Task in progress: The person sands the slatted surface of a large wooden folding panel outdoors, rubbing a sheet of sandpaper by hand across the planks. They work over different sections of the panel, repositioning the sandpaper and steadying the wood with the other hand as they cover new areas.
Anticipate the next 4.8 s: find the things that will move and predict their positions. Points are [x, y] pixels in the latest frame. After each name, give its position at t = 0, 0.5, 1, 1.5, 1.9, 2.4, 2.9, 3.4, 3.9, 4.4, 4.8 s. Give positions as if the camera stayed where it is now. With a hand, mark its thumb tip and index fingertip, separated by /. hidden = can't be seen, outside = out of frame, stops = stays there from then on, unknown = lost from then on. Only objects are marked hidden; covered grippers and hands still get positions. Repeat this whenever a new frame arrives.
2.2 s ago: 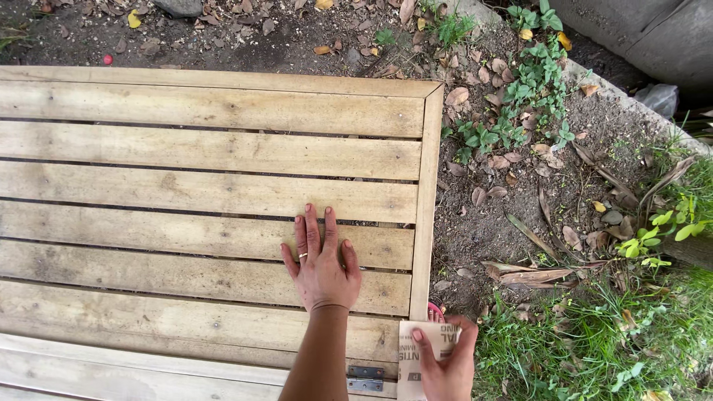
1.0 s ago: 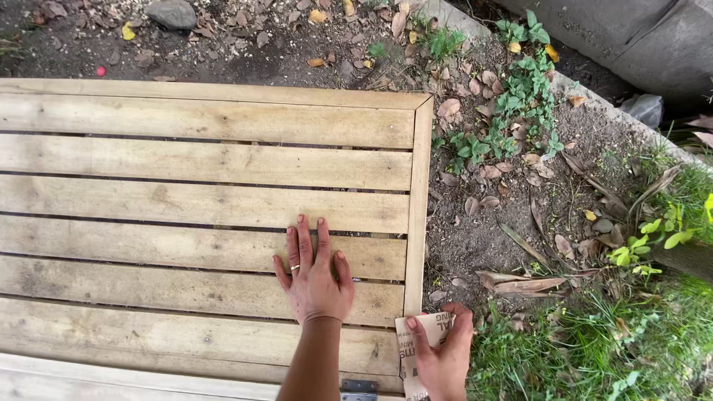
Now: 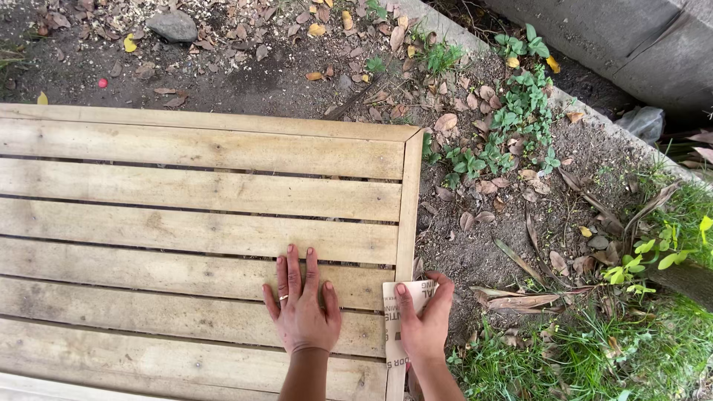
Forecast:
sheet of sandpaper: [405, 316] [413, 294] [406, 304] [395, 338] [411, 181] [400, 341] [415, 165] [403, 240] [402, 242] [415, 172] [406, 216]
left hand: [326, 283]/[312, 249] [326, 286]/[311, 250] [326, 286]/[310, 251] [327, 285]/[311, 250] [327, 283]/[312, 247] [361, 246]/[361, 205] [361, 238]/[360, 198] stops
right hand: [402, 290]/[429, 280] [425, 258]/[415, 256] [425, 251]/[416, 249] [407, 299]/[428, 284] [416, 142]/[439, 122] [405, 316]/[426, 288] [413, 128]/[436, 102] [409, 205]/[432, 179] [407, 206]/[428, 178] [429, 133]/[456, 110] [419, 176]/[443, 148]

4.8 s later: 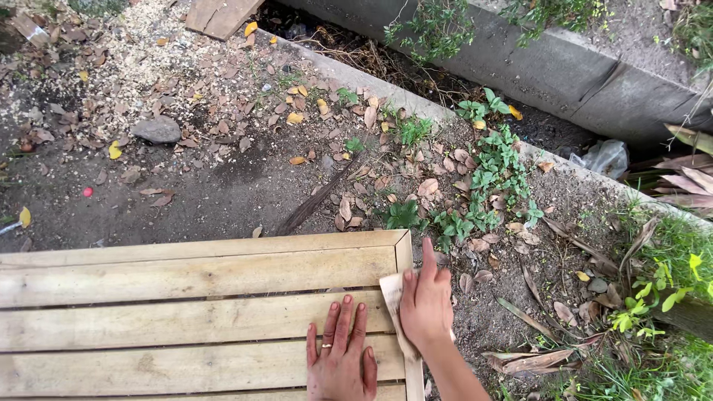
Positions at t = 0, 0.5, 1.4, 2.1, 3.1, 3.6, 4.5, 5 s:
sheet of sandpaper: [405, 312] [401, 302] [400, 268] [401, 298] outside [401, 253] outside [397, 257]
left hand: [368, 349]/[360, 305] [368, 351]/[358, 307] [367, 351]/[359, 305] [367, 349]/[359, 304] [361, 348]/[359, 304] [362, 349]/[360, 304] outside outside
right hand: [412, 268]/[430, 238] [408, 252]/[425, 222] [409, 238]/[421, 209] [403, 246]/[420, 214] [428, 387]/[449, 357] [406, 216]/[427, 191] [419, 376]/[437, 347] [398, 225]/[410, 200]

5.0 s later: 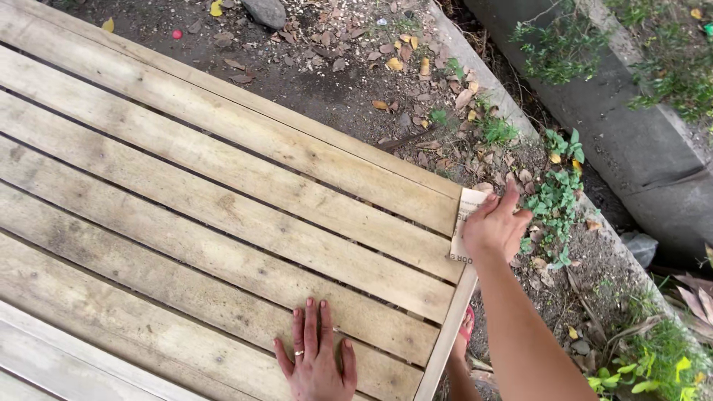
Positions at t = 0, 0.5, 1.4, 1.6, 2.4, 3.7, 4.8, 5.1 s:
sheet of sandpaper: [472, 226] [473, 181] [335, 145] [370, 167] [433, 197] [399, 167] [344, 164] [371, 180]
right hand: [494, 198]/[513, 183] [464, 153]/[465, 132] [342, 166]/[328, 135] [386, 192]/[362, 168] [428, 239]/[391, 218] [398, 146]/[397, 155] [345, 201]/[313, 179] [376, 223]/[334, 203]

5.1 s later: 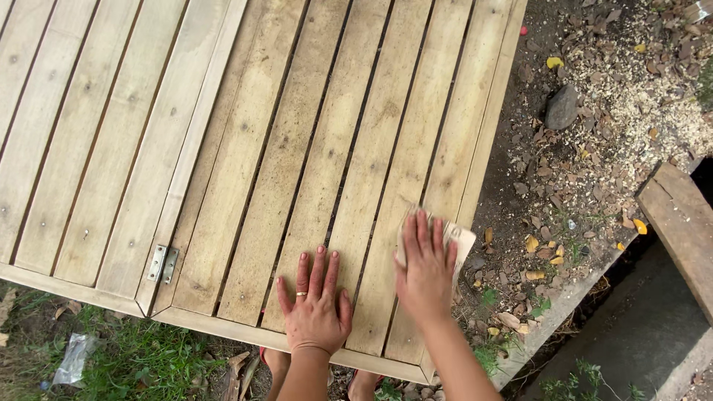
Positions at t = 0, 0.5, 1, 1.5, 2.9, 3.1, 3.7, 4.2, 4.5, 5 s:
sheet of sandpaper: [437, 245] [459, 181] [456, 277] [433, 355] [440, 336] [468, 220] [436, 335] [478, 265] [488, 190] [490, 201]
left hand: [342, 294]/[333, 253] [339, 293]/[331, 255] [373, 270]/[369, 231] stops
right hand: [394, 256]/[408, 212] [413, 189]/[435, 153] [422, 286]/[436, 248] [398, 340]/[417, 308] [400, 326]/[425, 290] [431, 225]/[457, 192] [402, 329]/[428, 298] [447, 256]/[459, 224] [460, 198]/[467, 173] [462, 203]/[472, 178]

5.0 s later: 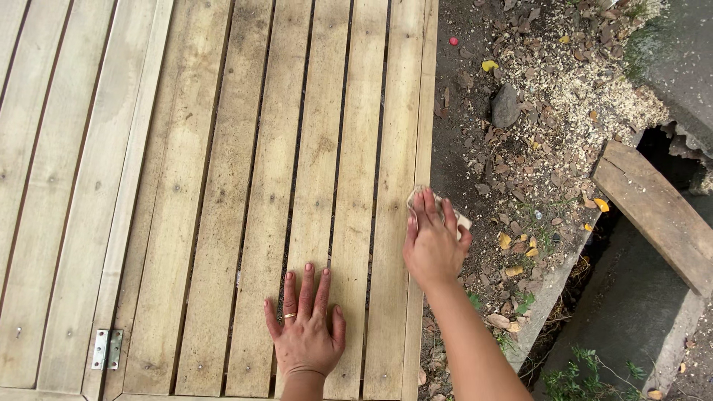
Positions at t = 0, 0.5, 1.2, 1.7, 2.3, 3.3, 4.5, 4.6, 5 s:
sheet of sandpaper: [439, 217] [434, 248] [425, 335] [424, 328] outside [342, 151] [330, 279] [349, 170] [353, 323]
left hand: [335, 309]/[324, 270] [335, 310]/[326, 270] [354, 380]/[327, 341] outside/[326, 338] outside/[305, 376] [381, 166]/[371, 125] [360, 292]/[354, 250] [381, 188]/[365, 150] [390, 329]/[389, 283]
right hand: [413, 224]/[418, 197] [416, 248]/[419, 235] [405, 362]/[407, 318] [399, 344]/[406, 304] outside [429, 247]/[418, 261] [427, 258]/[416, 270] [427, 257]/[417, 268] [427, 260]/[419, 264]

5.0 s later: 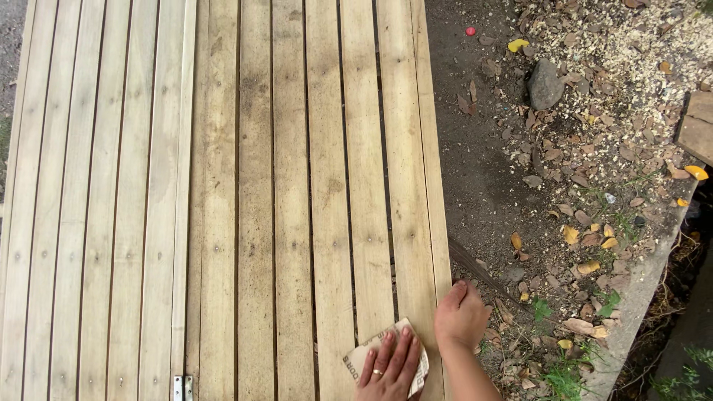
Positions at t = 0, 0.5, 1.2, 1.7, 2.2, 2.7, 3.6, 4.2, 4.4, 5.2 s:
sheet of sandpaper: [387, 356] [402, 188] [396, 233] [366, 245] [358, 168] [347, 396] [330, 342] [321, 312] [333, 364] [338, 358]
left hand: [426, 360]/[417, 312] [433, 199]/[431, 165] [427, 238]/[418, 198] [388, 271]/[388, 229] [389, 186]/[377, 147] [385, 383]/[372, 360] [363, 347]/[339, 311] [358, 313]/[334, 276] [366, 348]/[345, 319] [367, 347]/[352, 316]
right hand: [460, 281]/[454, 284] [459, 285]/[451, 281] [455, 285]/[449, 281] [455, 284]/[450, 280] [458, 285]/[452, 281] [459, 283]/[454, 280] [423, 273]/[432, 247] [396, 260]/[404, 230] stops

